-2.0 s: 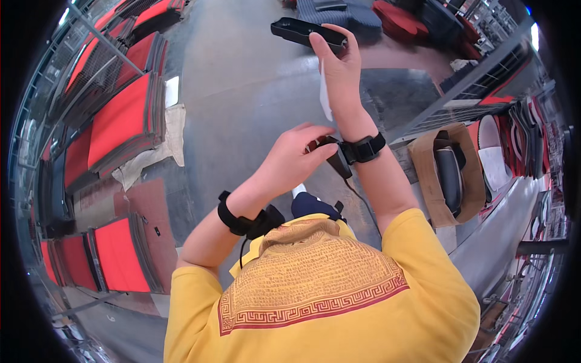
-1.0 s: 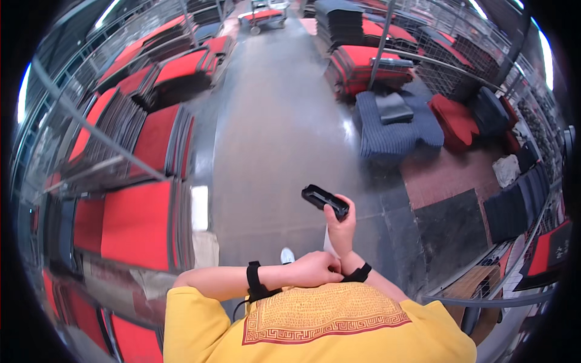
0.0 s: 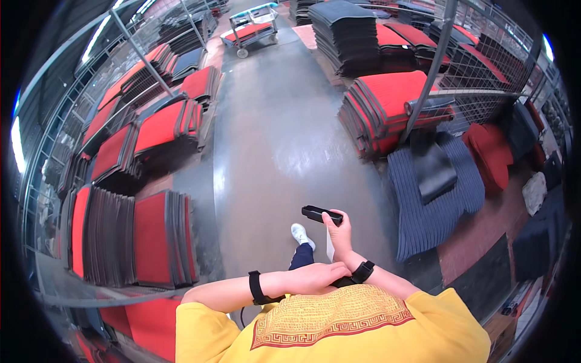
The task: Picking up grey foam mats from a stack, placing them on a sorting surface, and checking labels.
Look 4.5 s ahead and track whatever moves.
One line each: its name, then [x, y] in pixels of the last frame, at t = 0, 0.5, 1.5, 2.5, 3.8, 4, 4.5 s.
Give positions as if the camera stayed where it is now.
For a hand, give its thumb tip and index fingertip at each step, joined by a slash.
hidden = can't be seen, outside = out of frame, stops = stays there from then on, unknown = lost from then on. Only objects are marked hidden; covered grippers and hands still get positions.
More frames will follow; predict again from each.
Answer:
black handheld scanner: [321, 216] [287, 71] [279, 10] outside [257, 7] outside outside
white shipping label: [330, 245] [301, 130] [288, 43] [274, 13] outside [277, 1] [263, 1]
left hand: [338, 288]/[351, 276] [300, 151]/[314, 143] [289, 44]/[296, 41] [259, 16]/[263, 19] [262, 28]/[258, 31] [256, 25]/[254, 27] [252, 3]/[253, 4]
right hand: [324, 214]/[331, 209] [300, 109]/[307, 110] [286, 33]/[292, 34] [266, 13]/[264, 11] [278, 1]/[277, 2] [272, 3]/[272, 4] [254, 3]/[254, 7]

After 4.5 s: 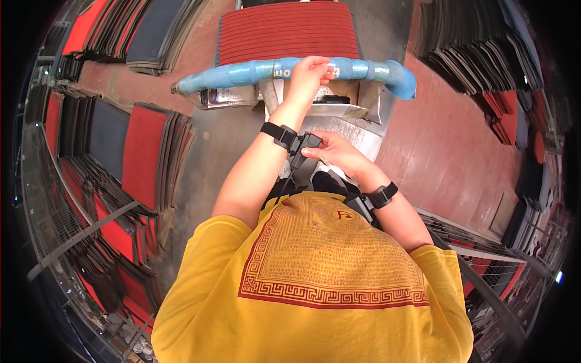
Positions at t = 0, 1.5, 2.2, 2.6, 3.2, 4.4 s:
white shipping label: [336, 172] [377, 220] [385, 217] [381, 222] [389, 217] [385, 218]
left hand: [326, 65]/[330, 62] [390, 130]/[392, 113] [385, 129]/[385, 113] [386, 131]/[384, 114] [392, 136]/[391, 115] [392, 156]/[389, 119]
right hand: [304, 152]/[301, 145] [343, 207]/[343, 189] [353, 205]/[353, 188] [355, 206]/[360, 187] [358, 201]/[356, 189] [357, 203]/[363, 188]

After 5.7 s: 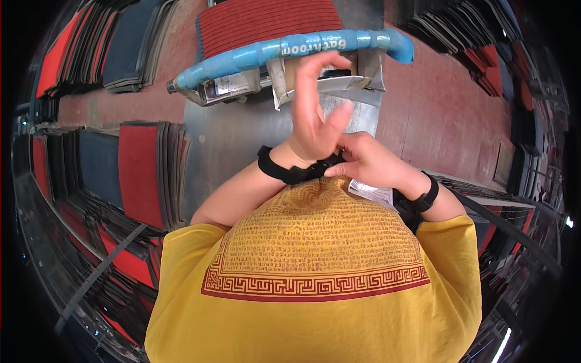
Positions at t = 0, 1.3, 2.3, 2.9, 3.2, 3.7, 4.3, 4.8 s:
white shipping label: [371, 192] [363, 178] [353, 175] [361, 170] [368, 124] [322, 57] [306, 56] [338, 56]
small black cap: hidden hidden hidden [306, 134] [322, 89] [329, 45] hidden hidden
left hand: [354, 109]/[338, 58] [305, 64]/[310, 49] [282, 59]/[288, 52] [293, 46]/[287, 26] [284, 62]/[272, 35] [289, 99]/[288, 86] [299, 44]/[303, 42] [330, 41]/[332, 38]
right hand: [330, 176]/[329, 153] [310, 170]/[298, 149] [311, 151]/[294, 132] [309, 156]/[297, 132] [325, 105]/[319, 87] [326, 44]/[335, 44] [341, 42]/[318, 51] [347, 78]/[340, 69]

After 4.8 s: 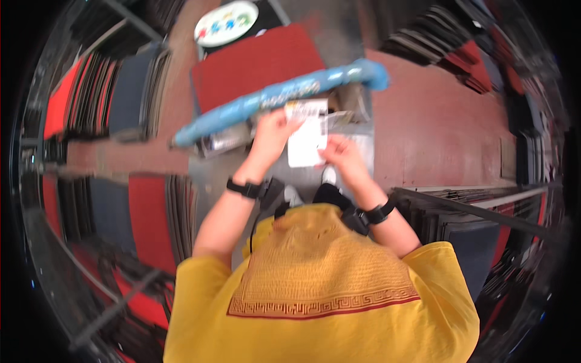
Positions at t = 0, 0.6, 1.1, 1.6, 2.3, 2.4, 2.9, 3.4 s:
white shipping label: [307, 132] [441, 128] [497, 139] [514, 122] [541, 81] [535, 75] [533, 76] [532, 82]
cart with blue padded handle: [265, 83] [276, 72] [277, 60] [292, 53] outside outside outside hidden
left hand: [299, 122]/[300, 118] [329, 86]/[330, 60] [323, 76]/[317, 57] [340, 69]/[329, 54] [532, 60]/[533, 62] unknown
right hand: [316, 149]/[311, 141] [434, 139]/[430, 131] [495, 144]/[493, 138] [513, 122]/[510, 120] [540, 83]/[539, 81] [535, 75]/[533, 74] [532, 75]/[530, 75] [531, 80]/[531, 81]

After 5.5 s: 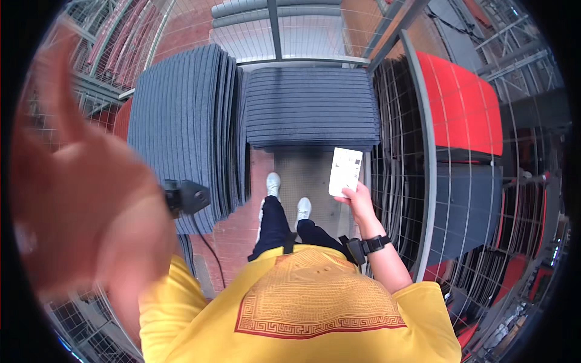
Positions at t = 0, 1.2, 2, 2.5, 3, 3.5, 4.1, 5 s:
white shipping label: [345, 172] [321, 107] [375, 146] [339, 155] [303, 104] [322, 111] [344, 119] [273, 158]
grey ribbed mat: [311, 103] [300, 96] [311, 111] [308, 101] [301, 101] [302, 103] [298, 95] [241, 81]
right hand: [344, 190]/[341, 180] [316, 117]/[318, 113] [368, 160]/[368, 152] [332, 165]/[335, 161] [299, 111]/[300, 110] [318, 118]/[318, 116] [341, 125]/[341, 123] [274, 162]/[265, 170]

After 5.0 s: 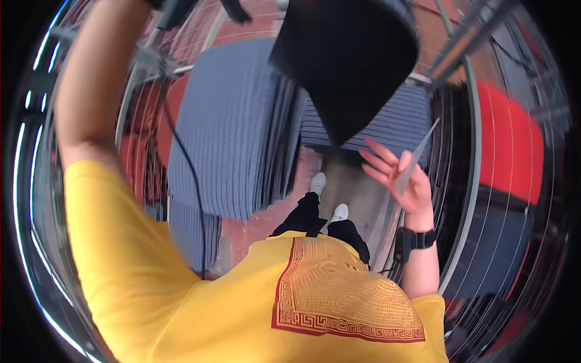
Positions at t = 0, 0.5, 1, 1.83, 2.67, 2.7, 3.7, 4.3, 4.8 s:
white shipping label: [417, 156] [262, 149] [243, 180] [224, 163] [230, 161] [230, 162] [218, 162] [187, 168] [209, 172]
grey ribbed mat: [345, 59] [190, 166] [199, 150] [183, 142] [181, 142] [181, 140] [180, 144] [165, 152] [167, 161]
left hand: outside [191, 228]/[182, 220] [198, 218]/[201, 218] [160, 175]/[163, 174] [155, 179]/[156, 180] [153, 175]/[153, 176] [163, 181]/[163, 182] [152, 176]/[150, 174] [144, 191]/[148, 186]
right hand: [415, 160]/[404, 167] [263, 163]/[256, 157] [243, 187]/[245, 186] [223, 169]/[226, 165] [228, 167]/[232, 165] [228, 168]/[232, 166] [216, 169]/[221, 166] [187, 175]/[189, 172] [209, 179]/[211, 176]

